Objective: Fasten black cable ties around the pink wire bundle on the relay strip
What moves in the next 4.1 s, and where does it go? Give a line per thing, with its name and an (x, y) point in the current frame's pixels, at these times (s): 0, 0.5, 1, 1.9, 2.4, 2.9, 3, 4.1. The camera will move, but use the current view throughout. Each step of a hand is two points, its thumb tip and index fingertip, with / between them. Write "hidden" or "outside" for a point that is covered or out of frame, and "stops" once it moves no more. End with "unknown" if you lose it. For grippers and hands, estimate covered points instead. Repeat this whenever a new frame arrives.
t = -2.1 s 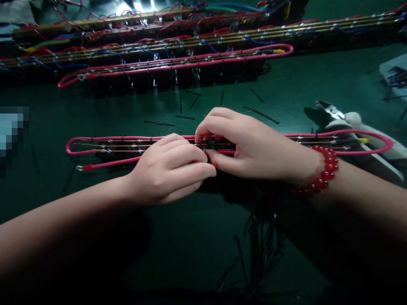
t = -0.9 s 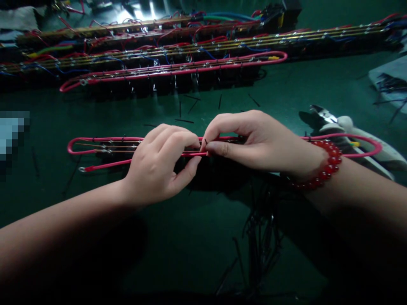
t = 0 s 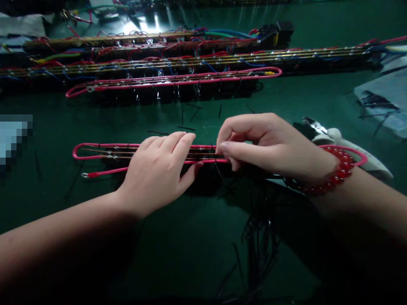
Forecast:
relay strip with pink wire bundle: (218, 156) (207, 157) (201, 155) (199, 157) (200, 157) (205, 157) stops
black cable tie: hidden hidden hidden hidden (249, 208) (315, 151) (302, 130) (251, 144)
left hand: (197, 160)/(194, 140) (196, 160)/(194, 143) (197, 158)/(192, 146) stops
right hand: (218, 147)/(223, 157) (233, 143)/(228, 120) unknown

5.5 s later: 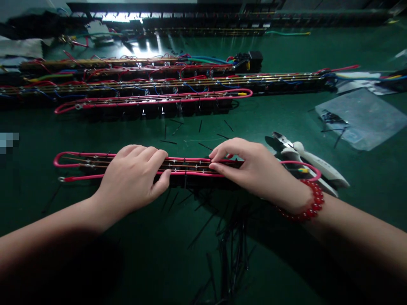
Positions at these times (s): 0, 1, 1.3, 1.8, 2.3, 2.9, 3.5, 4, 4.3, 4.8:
relay strip with pink wire bundle: (187, 169) (207, 167) (205, 167) (200, 168) (198, 166) (198, 167) (199, 166) (199, 167) (198, 167) (195, 170)
left hand: (168, 167)/(164, 161) (204, 181)/(207, 180) (209, 183)/(206, 181) (209, 182)/(208, 181) (212, 171)/(207, 175) (212, 170)/(206, 176) (211, 166)/(203, 171) (210, 165)/(205, 169) (210, 166)/(205, 168) (210, 168)/(209, 170)
right hand: (213, 162)/(215, 165) (208, 162)/(210, 164) (208, 164)/(211, 167) (209, 160)/(211, 162) (210, 167)/(209, 167) (210, 168)/(209, 169) (211, 168)/(211, 163) (211, 164)/(207, 157) (212, 163)/(212, 166) (215, 163)/(215, 167)

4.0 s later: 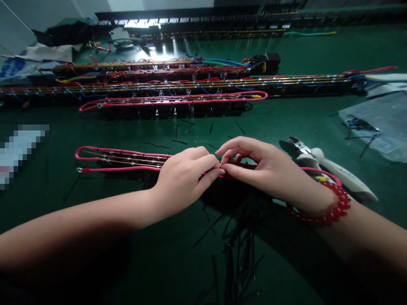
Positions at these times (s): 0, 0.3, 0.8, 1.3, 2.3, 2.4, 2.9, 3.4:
black cable tie: (221, 166) (221, 166) (224, 168) (227, 165) (220, 181) (219, 182) (219, 182) (219, 177)
left hand: (220, 167)/(214, 171) (221, 167)/(215, 170) (220, 170)/(219, 172) (216, 172)/(218, 174) (222, 192)/(211, 198) (222, 193)/(211, 199) (219, 194)/(209, 198) (217, 195)/(208, 197)
right hand: (221, 166)/(217, 158) (223, 165)/(223, 168) (226, 165)/(225, 169) (230, 157)/(232, 160) (224, 180)/(221, 182) (224, 180)/(220, 182) (224, 180)/(218, 177) (225, 172)/(219, 173)

